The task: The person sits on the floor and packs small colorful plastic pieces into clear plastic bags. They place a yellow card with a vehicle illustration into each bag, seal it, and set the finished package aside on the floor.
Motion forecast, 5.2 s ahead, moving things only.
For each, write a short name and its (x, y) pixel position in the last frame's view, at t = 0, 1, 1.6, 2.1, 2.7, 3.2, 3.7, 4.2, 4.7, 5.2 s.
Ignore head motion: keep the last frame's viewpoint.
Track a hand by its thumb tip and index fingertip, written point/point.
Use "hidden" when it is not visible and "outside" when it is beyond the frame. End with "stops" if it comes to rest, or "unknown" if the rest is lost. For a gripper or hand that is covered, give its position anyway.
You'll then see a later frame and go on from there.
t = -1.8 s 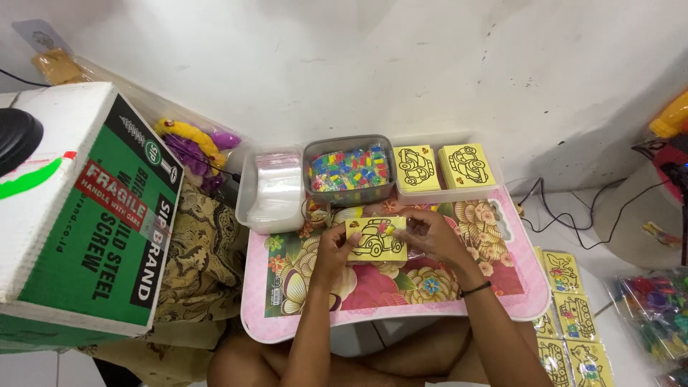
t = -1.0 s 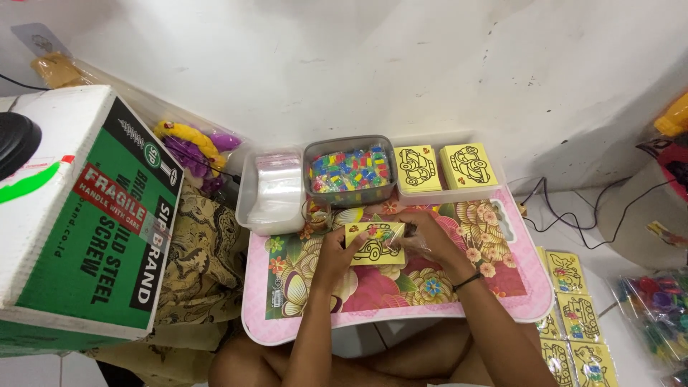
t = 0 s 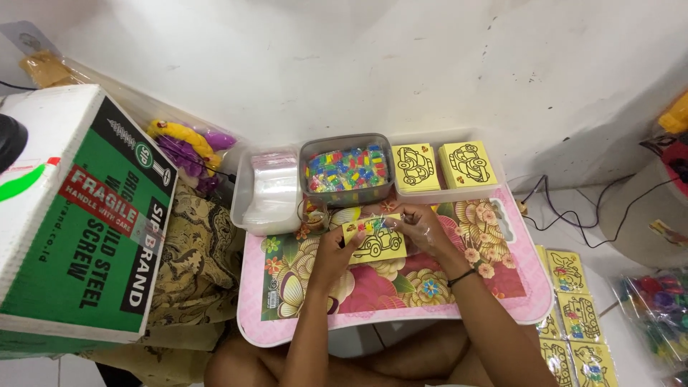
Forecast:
left hand: (363, 235)/(365, 237) (364, 238)/(369, 240) (368, 236)/(361, 254) (367, 235)/(363, 253) (366, 232)/(364, 249) (356, 229)/(361, 238) (350, 226)/(356, 234) stops

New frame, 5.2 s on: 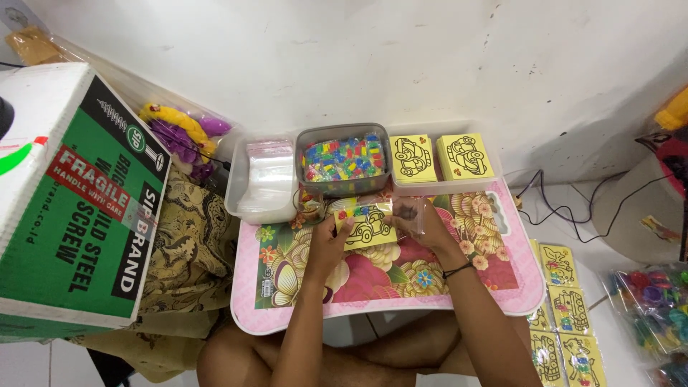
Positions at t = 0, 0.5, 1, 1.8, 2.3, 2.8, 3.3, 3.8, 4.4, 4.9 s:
right hand: (385, 222)/(391, 221) (384, 217)/(390, 216) (387, 217)/(390, 219) (417, 193)/(414, 203) (397, 181)/(394, 184) (335, 219)/(310, 198) (318, 219)/(307, 212) (310, 214)/(306, 214) (305, 195)/(306, 197) (309, 188)/(307, 190)

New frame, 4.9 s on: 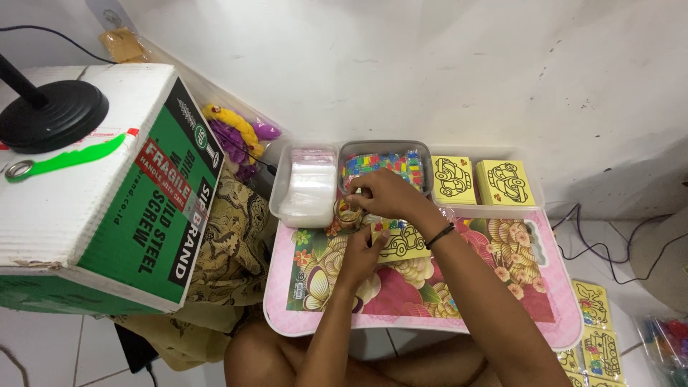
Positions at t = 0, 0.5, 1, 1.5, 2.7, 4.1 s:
left hand: (382, 234)/(390, 233) (384, 234)/(389, 240) (382, 234)/(390, 236) (382, 237)/(383, 244) stops
right hand: (352, 198)/(350, 201) (352, 200)/(347, 202) (353, 203)/(347, 204) (420, 209)/(416, 207) (468, 226)/(465, 221) (454, 236)/(457, 223)

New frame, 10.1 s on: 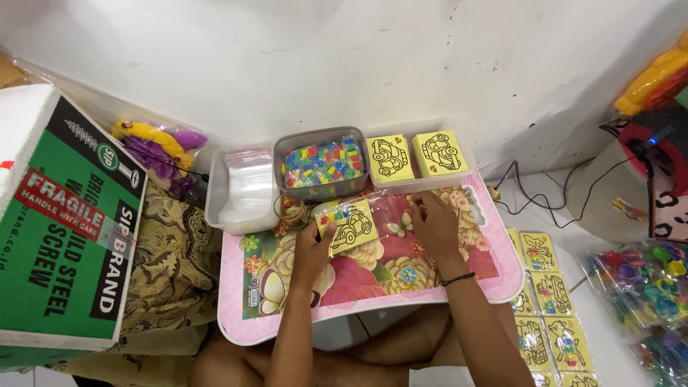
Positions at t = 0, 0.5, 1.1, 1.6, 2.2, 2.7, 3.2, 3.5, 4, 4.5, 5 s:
right hand: (412, 204)/(413, 204) (414, 208)/(411, 198) (416, 199)/(415, 196) (416, 201)/(416, 198) (417, 202)/(416, 201) (417, 200)/(417, 198) (415, 205)/(415, 204) (418, 205)/(418, 206) (406, 205)/(413, 186) (391, 214)/(393, 210) (360, 232)/(362, 222)

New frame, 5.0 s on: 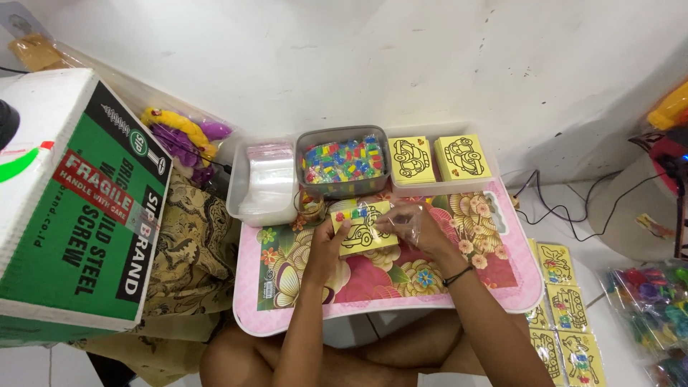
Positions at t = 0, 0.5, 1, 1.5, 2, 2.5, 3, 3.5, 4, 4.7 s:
left hand: (347, 219)/(354, 227) (352, 228)/(352, 222) (358, 225)/(357, 220) stops
right hand: (376, 234)/(378, 224) (377, 230)/(378, 220) (381, 222)/(381, 224) (386, 215)/(381, 223) (386, 216)/(376, 231) (396, 210)/(373, 213) (392, 214)/(372, 221) (395, 208)/(371, 222) (394, 212)/(370, 224) (390, 212)/(372, 222)

